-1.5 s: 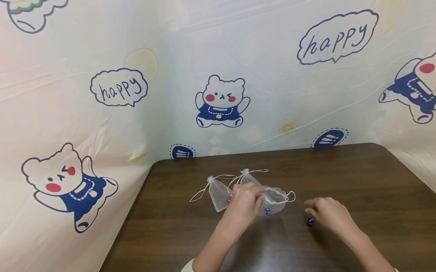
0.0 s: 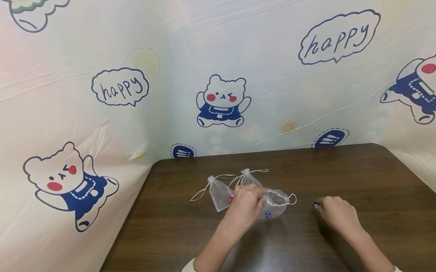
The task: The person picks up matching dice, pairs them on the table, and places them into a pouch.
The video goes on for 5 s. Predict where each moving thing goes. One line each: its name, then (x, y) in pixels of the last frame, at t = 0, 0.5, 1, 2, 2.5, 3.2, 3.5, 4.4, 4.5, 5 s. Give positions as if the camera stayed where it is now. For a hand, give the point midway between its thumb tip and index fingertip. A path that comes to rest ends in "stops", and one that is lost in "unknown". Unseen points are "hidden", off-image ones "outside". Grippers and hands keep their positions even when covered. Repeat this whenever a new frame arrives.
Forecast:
sheer white drawstring pouch: (275, 205) (275, 205) (276, 208) (281, 211) (280, 211) (280, 210) (277, 207) (284, 210) (284, 210) (285, 205)
blue die: (268, 215) (269, 216) (269, 219) (273, 223) (273, 222) (272, 220) (267, 217) (288, 222) (288, 222) (288, 216)
blue die: (316, 205) (321, 185) (329, 175) (294, 191) (284, 200) (277, 221) (271, 216) (294, 221) (293, 222) (294, 215)
left hand: (261, 197) (262, 198) (263, 200) (267, 203) (268, 203) (266, 201) (265, 201) (264, 200) (263, 201) (259, 200)
right hand: (310, 207) (316, 187) (324, 176) (291, 193) (282, 198) (288, 195) (286, 204) (303, 191) (304, 191) (313, 188)

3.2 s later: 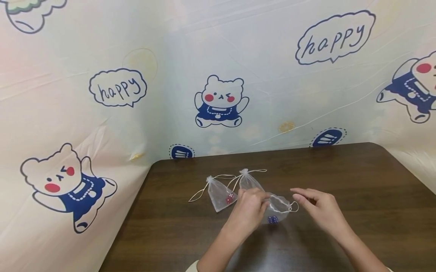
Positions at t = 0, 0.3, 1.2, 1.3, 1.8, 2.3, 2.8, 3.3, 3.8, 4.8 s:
sheer white drawstring pouch: (278, 209) (276, 207) (282, 209) (282, 209) (283, 205) (282, 201) (283, 202) (285, 204) (289, 199) hidden
blue die: (270, 220) (265, 217) (286, 221) (286, 222) (286, 215) (284, 210) (285, 213) (287, 215) (291, 210) (285, 198)
blue die: (275, 220) (270, 216) (292, 220) (291, 221) (292, 214) (289, 209) (290, 212) (292, 214) (297, 209) (290, 199)
left hand: (264, 201) (263, 200) (262, 200) (262, 200) (258, 200) (252, 197) (248, 198) (248, 201) (253, 197) unknown
right hand: (286, 194) (284, 203) (301, 190) (302, 190) (311, 187) (321, 185) (327, 185) (328, 186) (330, 179) unknown

